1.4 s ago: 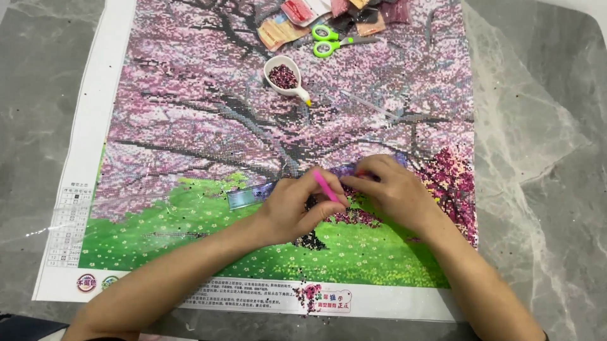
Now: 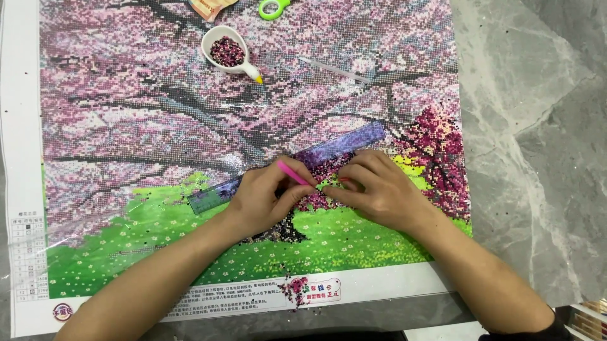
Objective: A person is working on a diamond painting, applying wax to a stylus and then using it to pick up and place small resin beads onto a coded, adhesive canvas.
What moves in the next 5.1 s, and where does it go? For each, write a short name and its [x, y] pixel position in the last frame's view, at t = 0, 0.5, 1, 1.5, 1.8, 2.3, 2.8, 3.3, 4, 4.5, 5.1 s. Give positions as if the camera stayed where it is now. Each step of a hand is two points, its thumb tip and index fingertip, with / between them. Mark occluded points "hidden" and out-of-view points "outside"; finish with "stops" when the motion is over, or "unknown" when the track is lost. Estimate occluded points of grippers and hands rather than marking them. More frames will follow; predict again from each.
pink stylus pen: [298, 177] [304, 190] [303, 189] [288, 168] [287, 168] [289, 168] stops
small red wax square: [345, 180] [344, 181] [338, 187] [339, 186] [339, 186] [341, 183] [340, 184] [341, 183] [340, 183] [341, 185] [357, 171]
left hand: [316, 188]/[312, 179] [318, 196]/[320, 192] [320, 196]/[321, 192] [309, 182]/[308, 176] [307, 182]/[305, 176] [307, 183]/[305, 175] [308, 184]/[306, 176] stops
right hand: [345, 181]/[326, 190] [344, 185]/[331, 194] [336, 186]/[328, 200] [339, 192]/[327, 201] [342, 188]/[326, 199] [340, 189]/[325, 201] [341, 188]/[323, 200] [344, 189]/[326, 200] [342, 190]/[322, 202] [342, 187]/[321, 201] [351, 175]/[336, 180]

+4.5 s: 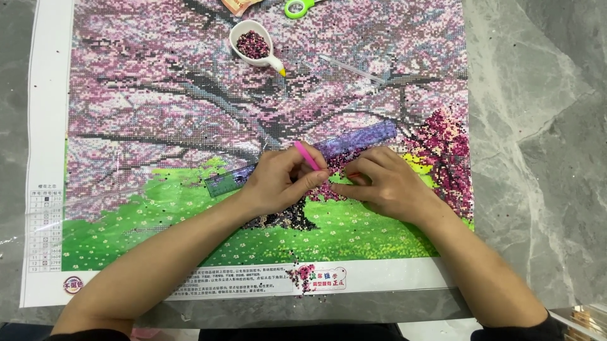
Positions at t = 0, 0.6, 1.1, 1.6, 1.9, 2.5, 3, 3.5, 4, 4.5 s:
pink stylus pen: [309, 158] [310, 158] [310, 159] [311, 160] [310, 162] [309, 189] [310, 184] [252, 187] [175, 280] [189, 257]
small red wax square: [353, 176] [370, 163] [362, 171] [369, 164] [375, 156] [353, 172] [350, 178] [362, 195] hidden hidden
left hand: [325, 173]/[325, 167] [325, 173]/[325, 168] [326, 174]/[326, 168] [327, 176]/[327, 168] [328, 176]/[329, 170] [334, 189]/[340, 187] [331, 184]/[337, 184] [293, 190]/[302, 184] [261, 269]/[251, 251] [259, 243]/[256, 225]
right hand: [353, 178]/[333, 190] [364, 166]/[350, 170] [348, 184]/[344, 181] [358, 175]/[353, 172] [371, 161]/[357, 161] [350, 181]/[348, 159] [343, 186]/[340, 170] [349, 207]/[358, 193] [305, 219]/[321, 202] [297, 206]/[304, 190]

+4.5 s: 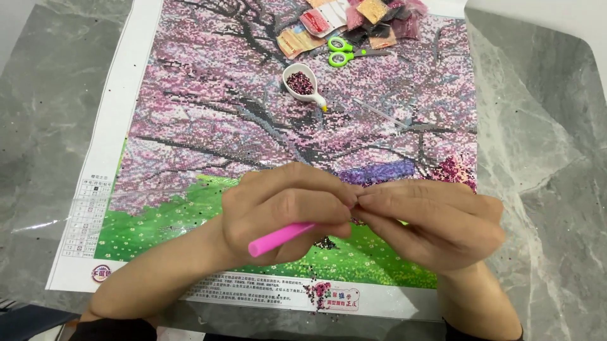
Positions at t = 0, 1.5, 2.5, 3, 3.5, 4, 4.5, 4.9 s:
pink stylus pen: [292, 231] [296, 178] [297, 168] [298, 167] [323, 182] [349, 178] [351, 181] [355, 188]
small red wax square: hidden [355, 200] [358, 205] [358, 205] [412, 159] [403, 183] [397, 197] [386, 204]
left hand: [348, 226]/[345, 213] [340, 200]/[339, 187] [338, 196]/[338, 178] [338, 194]/[339, 176] [359, 205]/[361, 198] [367, 196]/[367, 192] [366, 196]/[366, 191] [367, 203]/[368, 199]
right hand: [359, 209]/[368, 197] [356, 205]/[368, 192] [360, 211]/[369, 201] [358, 208]/[368, 199] [407, 154]/[419, 156] [424, 189]/[415, 188] [404, 204]/[391, 206] [389, 215]/[380, 212]

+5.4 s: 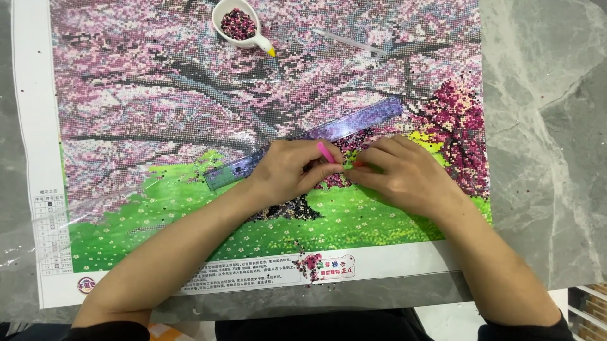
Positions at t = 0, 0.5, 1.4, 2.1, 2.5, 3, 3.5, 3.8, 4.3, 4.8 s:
pink stylus pen: [327, 153] [328, 154] [329, 154] [316, 138] [310, 132] [311, 133] [311, 131] [312, 132] [223, 151] [131, 252]
left hand: [341, 166]/[343, 162] [341, 166]/[343, 162] [340, 167]/[342, 161] [334, 155]/[333, 152] [331, 146]/[332, 142] [330, 149]/[330, 143] [327, 147]/[330, 141] [326, 148]/[328, 142] [269, 158]/[273, 145] [198, 275]/[199, 249]
right hand: [360, 175]/[354, 178] [357, 177]/[351, 179] [358, 176]/[350, 178] [357, 178]/[350, 178] [354, 176]/[349, 179] [350, 174]/[352, 180] [349, 181]/[343, 179] [355, 176]/[344, 173] [380, 164]/[358, 143] [354, 199]/[332, 160]

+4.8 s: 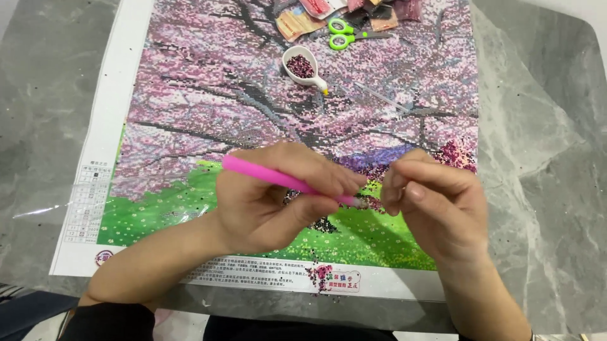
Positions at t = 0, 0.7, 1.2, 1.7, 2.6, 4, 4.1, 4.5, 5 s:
pink stylus pen: [292, 183] [325, 228] [329, 245] [326, 219] [324, 239] [314, 235] [313, 235] [315, 239] [303, 208]
small red wax square: hidden [382, 214] [383, 212] [382, 214] [381, 209] [381, 169] [380, 168] [379, 169] [371, 178]
left hand: [336, 204]/[337, 188] [371, 234]/[373, 223] [377, 242]/[379, 224] [363, 220]/[372, 216] [365, 228]/[371, 221] [323, 250]/[320, 248] [323, 250]/[318, 248] [325, 251]/[317, 251] [321, 223]/[322, 223]
right hand: [410, 193]/[398, 165] [374, 225]/[390, 173] [374, 220]/[391, 176] [372, 224]/[394, 178] [373, 215]/[393, 178] [375, 172]/[375, 159] [376, 172]/[373, 160] [374, 172]/[372, 162] [365, 182]/[353, 181]

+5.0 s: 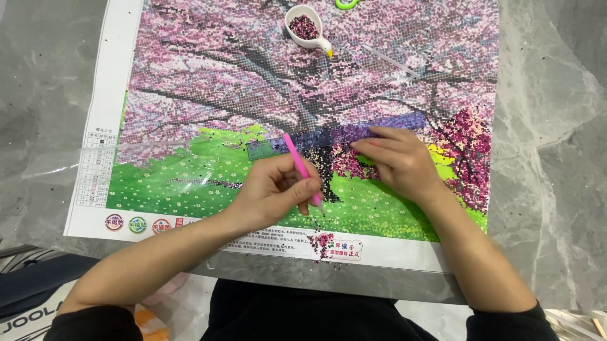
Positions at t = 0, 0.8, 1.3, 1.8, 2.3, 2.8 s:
pink stylus pen: [303, 170] [322, 181] [323, 136] [297, 69] [289, 89] [283, 96]
left hand: [320, 185]/[322, 186] [339, 200]/[349, 199] [355, 172]/[373, 166] [336, 93]/[350, 68] [324, 108]/[336, 84] [320, 119]/[332, 96]
right hand: [370, 149]/[357, 147] [370, 138]/[363, 123] [422, 207]/[437, 207] [388, 144]/[472, 148] [415, 124]/[513, 151] [434, 122]/[546, 135]

